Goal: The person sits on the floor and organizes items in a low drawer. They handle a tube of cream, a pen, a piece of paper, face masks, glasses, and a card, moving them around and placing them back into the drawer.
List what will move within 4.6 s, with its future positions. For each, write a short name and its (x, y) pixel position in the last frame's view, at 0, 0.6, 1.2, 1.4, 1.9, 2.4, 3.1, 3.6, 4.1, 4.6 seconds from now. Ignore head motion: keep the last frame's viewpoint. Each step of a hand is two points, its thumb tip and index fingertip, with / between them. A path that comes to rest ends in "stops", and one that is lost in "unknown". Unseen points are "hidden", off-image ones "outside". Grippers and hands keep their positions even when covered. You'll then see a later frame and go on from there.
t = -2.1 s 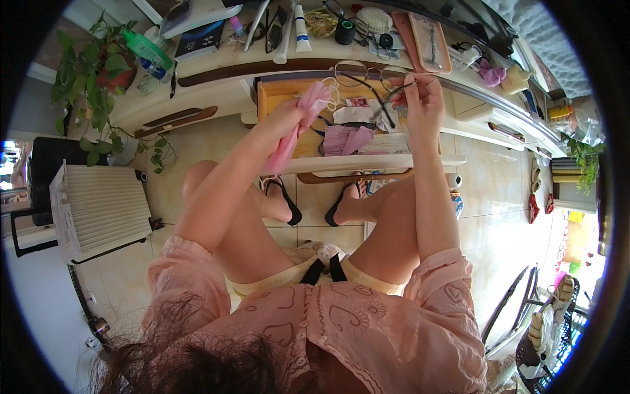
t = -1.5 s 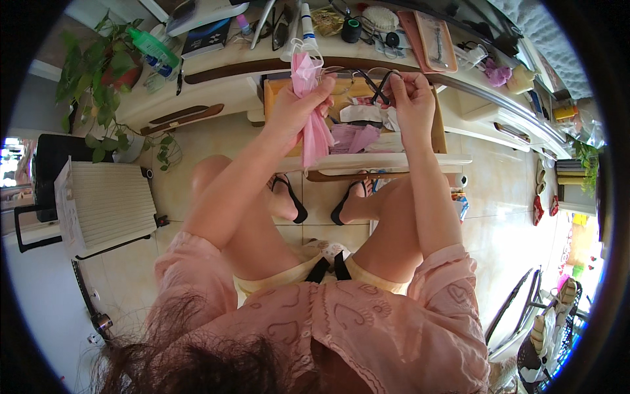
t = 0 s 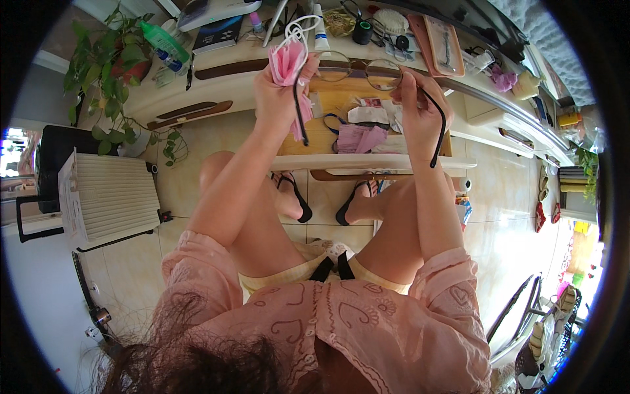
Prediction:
thin-framed eyeglasses: (357, 69) (361, 103) (361, 110) (349, 112) (338, 118) (350, 69) (312, 23) stops
bunch of pink face masks: (292, 81) (305, 107) (309, 115) (302, 112) (294, 117) (314, 123) (316, 115) (316, 112) (327, 116) (366, 99)
left hand: (315, 64)/(312, 61) (328, 95)/(328, 89) (336, 104)/(329, 110) (327, 105)/(321, 104) (314, 104)/(312, 105) (341, 116)/(335, 119) (342, 109)/(339, 111) (343, 104)/(339, 107) (354, 112)/(351, 113) (363, 117)/(359, 117)
right hand: (404, 78)/(404, 72) (398, 93)/(395, 103) (386, 108)/(380, 107) (375, 128)/(366, 118) (363, 134)/(361, 133) (367, 80)/(365, 84) (323, 27)/(324, 37) (344, 47)/(348, 41) (356, 85)/(357, 81) (385, 78)/(378, 80)

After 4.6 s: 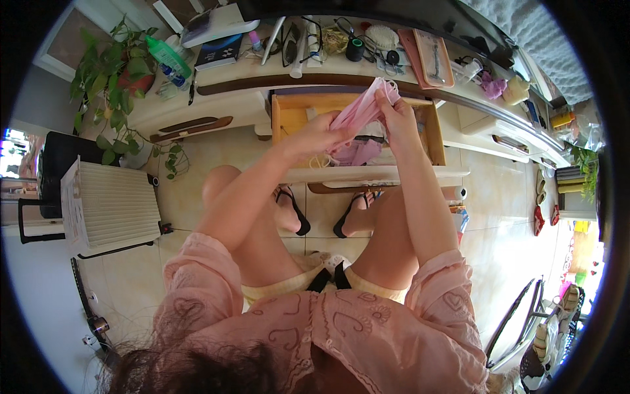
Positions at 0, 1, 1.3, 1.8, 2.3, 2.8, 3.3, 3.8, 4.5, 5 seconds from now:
bunch of pink face masks: (359, 113) (314, 125) (301, 133) (301, 122) (300, 151) stops
narrow white receipt: (361, 128) (361, 128) (361, 128) (366, 120) (328, 130) (344, 123) (355, 119) (351, 115) stops
left hand: (357, 130)/(353, 131) (305, 133)/(301, 134) (300, 145)/(293, 124) (320, 145)/(314, 142) (326, 123)/(320, 123) (331, 112)/(334, 120) (338, 128)/(338, 118) (331, 119)/(332, 117) (346, 128)/(345, 127) (342, 120)/(344, 122)
right hand: (378, 93)/(371, 95) (392, 139)/(389, 133) (377, 141)/(370, 126) (375, 128)/(377, 125) (328, 143)/(332, 150) (354, 125)/(346, 125) (374, 122)/(370, 124) (380, 116)/(375, 119) (368, 118)/(365, 118) (366, 118)/(364, 120)

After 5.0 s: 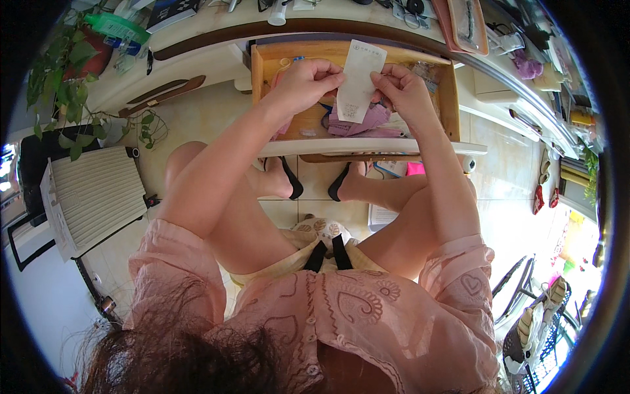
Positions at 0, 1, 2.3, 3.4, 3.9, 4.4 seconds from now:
narrow white receipt: (359, 81) (354, 97) (338, 89) (318, 77) (325, 79) hidden
wide thin printed paper slip: (404, 84) (404, 84) (404, 84) (399, 76) (384, 69) (355, 71)
left hand: (342, 78)/(344, 80) (341, 88)/(336, 83) (332, 81)/(323, 81) (317, 69)/(317, 59) (316, 64)/(328, 57) (335, 61)/(334, 67)
right hand: (374, 77)/(371, 79) (367, 82)/(358, 75) (349, 64)/(343, 69) (401, 76)/(405, 69) (391, 67)/(388, 69) (364, 68)/(361, 68)

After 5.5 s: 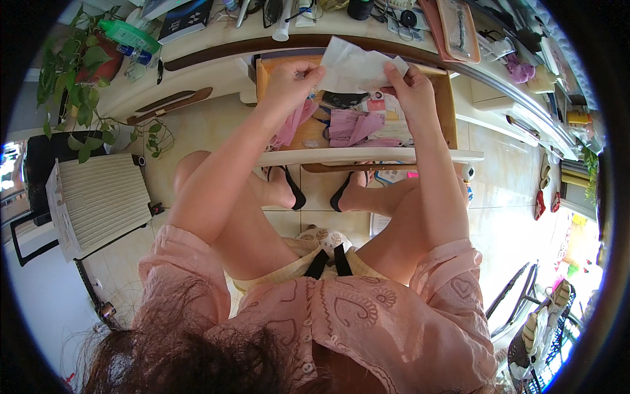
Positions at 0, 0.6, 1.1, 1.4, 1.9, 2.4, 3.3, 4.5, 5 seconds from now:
narrow white receipt: (300, 75) (309, 79) (318, 83) (313, 81) (316, 86) (326, 90) (304, 71) stops
wide thin printed paper slip: (358, 68) (344, 82) (360, 84) (363, 84) (366, 88) (353, 121) (365, 85) stops
left hand: (324, 73)/(321, 77) (338, 79)/(333, 78) (348, 86)/(340, 89) (341, 83)/(336, 82) (341, 91)/(337, 90) (354, 105)/(344, 85) (329, 67)/(330, 72) (327, 64)/(325, 73) (327, 68)/(324, 65)
right hand: (385, 69)/(388, 71) (380, 96)/(370, 85) (371, 82)/(368, 75) (384, 80)/(381, 79) (392, 78)/(393, 82) (363, 100)/(369, 79) (401, 82)/(394, 81) stops

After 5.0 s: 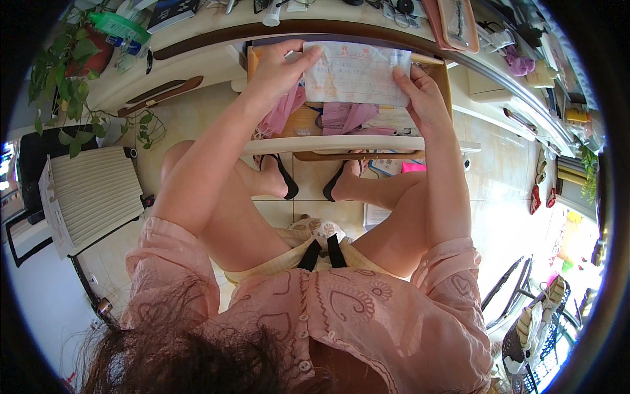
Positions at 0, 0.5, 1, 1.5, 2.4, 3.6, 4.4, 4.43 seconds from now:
narrow white receipt: (292, 56) (298, 74) (303, 85) (309, 96) (302, 89) (310, 81) (305, 77) (306, 77)
wide thin printed paper slip: (356, 74) (325, 100) (324, 112) (335, 98) (322, 83) (318, 100) (310, 100) (311, 100)
left hand: (321, 54)/(317, 52) (318, 80)/(313, 76) (319, 87)/(319, 83) (323, 69)/(317, 68) (319, 75)/(310, 80) (329, 79)/(322, 82) (325, 77)/(334, 72) (326, 76)/(334, 72)
right hand: (396, 72)/(389, 70) (351, 86)/(358, 75) (334, 90)/(334, 88) (351, 73)/(350, 76) (330, 77)/(325, 83) (328, 92)/(329, 93) (369, 95)/(382, 93) (371, 95)/(383, 92)

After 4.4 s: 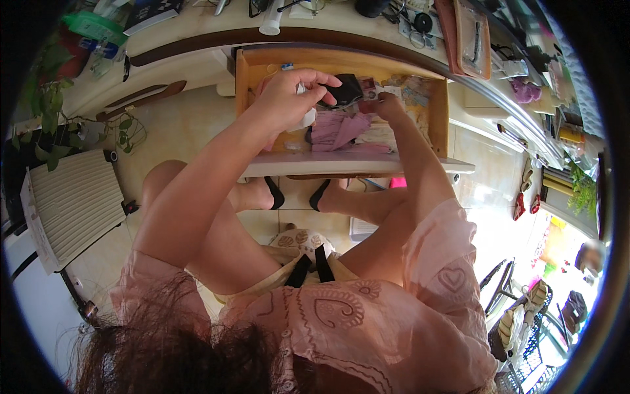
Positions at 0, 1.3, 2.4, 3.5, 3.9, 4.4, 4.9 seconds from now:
narrow white receipt: (302, 92) (296, 79) (300, 80) stops
red photo card with blue lanyard: (368, 94) (371, 78) (374, 82) stops
left hand: (325, 92)/(334, 88) (331, 76)/(326, 83) (337, 80)/(329, 89) (336, 82)/(326, 89) (340, 83)/(330, 91) (336, 81)/(329, 89) (340, 85)/(331, 87)
right hand: (364, 104)/(376, 101) (400, 89)/(392, 90) (405, 89)/(394, 89) stops

